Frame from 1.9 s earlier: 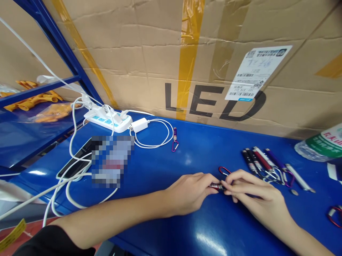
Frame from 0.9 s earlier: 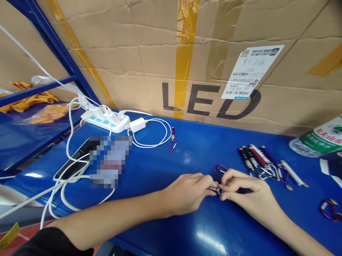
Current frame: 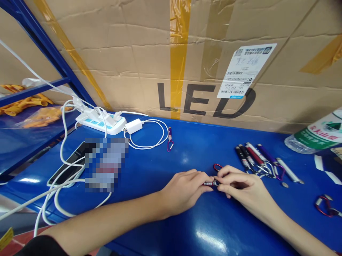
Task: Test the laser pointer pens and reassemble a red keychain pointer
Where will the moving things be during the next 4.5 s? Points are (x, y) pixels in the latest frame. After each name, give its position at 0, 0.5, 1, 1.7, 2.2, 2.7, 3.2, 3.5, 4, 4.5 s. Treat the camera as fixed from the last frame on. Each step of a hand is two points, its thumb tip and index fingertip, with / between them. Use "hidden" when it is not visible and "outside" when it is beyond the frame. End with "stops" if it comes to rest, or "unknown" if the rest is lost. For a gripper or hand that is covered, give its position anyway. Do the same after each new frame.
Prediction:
red laser pointer body: (206, 184) (205, 182) (204, 181) (203, 180) (203, 184) (205, 183) (206, 180) (208, 182) (209, 192) (210, 190)
small metal pointer end cap: (215, 183) (215, 182) (214, 179) (214, 179) (214, 185) (214, 184) (213, 180) (214, 183) (219, 196) (218, 192)
left hand: (211, 186)/(212, 186) (210, 186)/(214, 182) (211, 184)/(212, 181) (207, 183)/(212, 180) (208, 185)/(210, 188) (208, 184)/(215, 185) (210, 180)/(213, 179) (211, 182)/(216, 186) (213, 192)/(210, 200) (214, 192)/(212, 195)
right hand: (214, 187)/(216, 190) (215, 184)/(212, 185) (215, 180)/(206, 172) (214, 183)/(214, 186) (213, 191)/(220, 196) (212, 190)/(223, 198) (219, 185)/(215, 183) (224, 189)/(218, 192) (221, 194)/(224, 208) (212, 194)/(229, 204)

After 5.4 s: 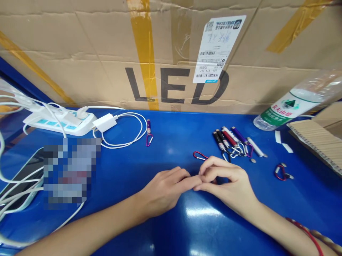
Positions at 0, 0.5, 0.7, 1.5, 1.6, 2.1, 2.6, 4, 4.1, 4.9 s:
red laser pointer body: (186, 179) (185, 178) (186, 179) (185, 175) stops
small metal pointer end cap: hidden hidden hidden hidden hidden (185, 172) (188, 174) (190, 174) (189, 174) (188, 179)
left hand: (184, 182)/(203, 181) (184, 180)/(205, 179) (183, 180)/(203, 180) (186, 182)/(198, 179) (187, 181)/(197, 178) (185, 172)/(192, 171) (186, 173)/(194, 173) (187, 173)/(191, 169) (186, 173)/(191, 170) (187, 175)/(193, 174)
right hand: (193, 184)/(201, 191) (192, 184)/(203, 190) (191, 181)/(202, 189) (192, 181)/(203, 188) (192, 180)/(201, 188) (193, 174)/(190, 171) (192, 174)/(191, 165) (196, 174)/(194, 172) (195, 176)/(194, 174) (195, 175)/(192, 175)

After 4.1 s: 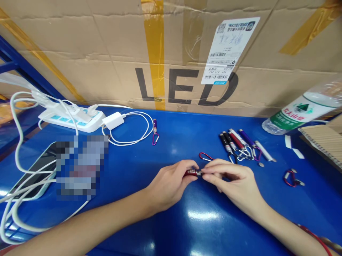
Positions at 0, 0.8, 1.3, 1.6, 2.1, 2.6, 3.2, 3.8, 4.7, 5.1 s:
red laser pointer body: (191, 172) (192, 173) (194, 176) (195, 177) (193, 172) (184, 164) (186, 163) (186, 166) (191, 170) (195, 174)
small metal pointer end cap: (199, 173) (198, 177) (203, 183) (206, 185) (185, 224) (185, 224) (190, 196) (207, 166) (202, 172) (201, 176)
left hand: (193, 173)/(198, 170) (194, 175)/(200, 174) (193, 175)/(200, 177) (193, 177)/(201, 179) (189, 172)/(198, 174) (185, 165)/(190, 163) (185, 164)/(193, 163) (188, 166)/(194, 160) (195, 172)/(200, 171) (197, 177)/(204, 169)
right hand: (202, 176)/(201, 174) (202, 175)/(199, 175) (199, 178)/(201, 181) (200, 180)/(204, 185) (191, 183)/(193, 185) (187, 227)/(178, 203) (190, 196)/(185, 193) (203, 167)/(193, 159) (200, 173)/(202, 176) (200, 177)/(201, 180)

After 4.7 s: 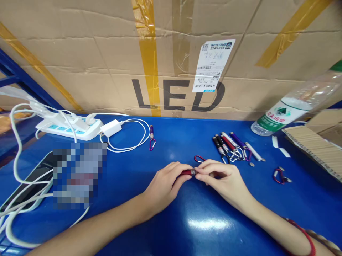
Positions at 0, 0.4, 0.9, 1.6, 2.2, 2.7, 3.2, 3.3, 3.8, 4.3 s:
red laser pointer body: (186, 172) (190, 176) (188, 177) (188, 182) (187, 180) (188, 182) (188, 182) (188, 182) (188, 183) (187, 180)
small metal pointer end cap: (193, 172) (193, 175) (187, 175) (193, 179) (193, 175) (192, 179) (189, 180) (189, 180) (186, 182) (188, 177)
left hand: (190, 174)/(195, 173) (191, 178)/(198, 171) (189, 177)/(194, 178) (192, 181)/(194, 185) (192, 181)/(196, 181) (195, 184)/(192, 182) (195, 186)/(192, 181) (195, 186)/(192, 181) (194, 186)/(193, 183) (192, 182)/(191, 179)
right hand: (194, 174)/(197, 178) (195, 178)/(195, 181) (195, 183)/(193, 187) (193, 180)/(198, 191) (191, 178)/(200, 182) (190, 179)/(193, 182) unknown

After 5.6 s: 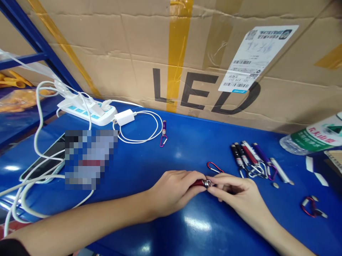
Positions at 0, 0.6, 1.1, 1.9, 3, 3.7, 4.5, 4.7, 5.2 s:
red laser pointer body: (199, 183) (200, 183) (202, 189) (202, 187) (204, 190) (201, 187) (202, 188) (203, 191) (203, 193)
small metal pointer end cap: (207, 183) (209, 184) (208, 191) (209, 189) (208, 190) (206, 188) (208, 189) (208, 190) (209, 193)
left hand: (205, 186)/(206, 183) (207, 185)/(206, 184) (209, 193)/(201, 197) (209, 189)/(205, 191) (203, 190)/(204, 188) (203, 185)/(203, 186) (204, 189)/(205, 192) (204, 191)/(205, 193) (206, 190)/(204, 195)
right hand: (207, 189)/(204, 181) (211, 186)/(208, 188) (207, 193)/(203, 193) (212, 193)/(210, 193) (203, 192)/(209, 185) (204, 193)/(208, 197) (209, 187)/(209, 198) (209, 187)/(209, 200) (204, 188)/(214, 205)

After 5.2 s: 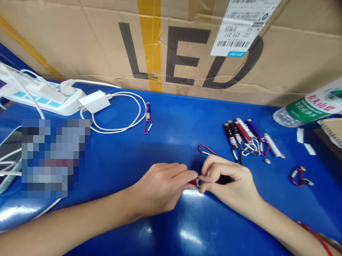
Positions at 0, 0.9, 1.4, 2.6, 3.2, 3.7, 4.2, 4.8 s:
left hand: (195, 181)/(194, 183) (196, 178)/(196, 177) (198, 185)/(207, 176) (193, 179)/(195, 181) (194, 184)/(194, 187) (194, 181)/(198, 178) (198, 182)/(196, 173) (196, 184)/(193, 184)
right hand: (193, 178)/(205, 194) (196, 182)/(209, 187) (194, 185)/(214, 183) (201, 178)/(201, 189) (196, 182)/(202, 193) (195, 179)/(210, 192) (194, 181)/(207, 188) (191, 188)/(205, 185)

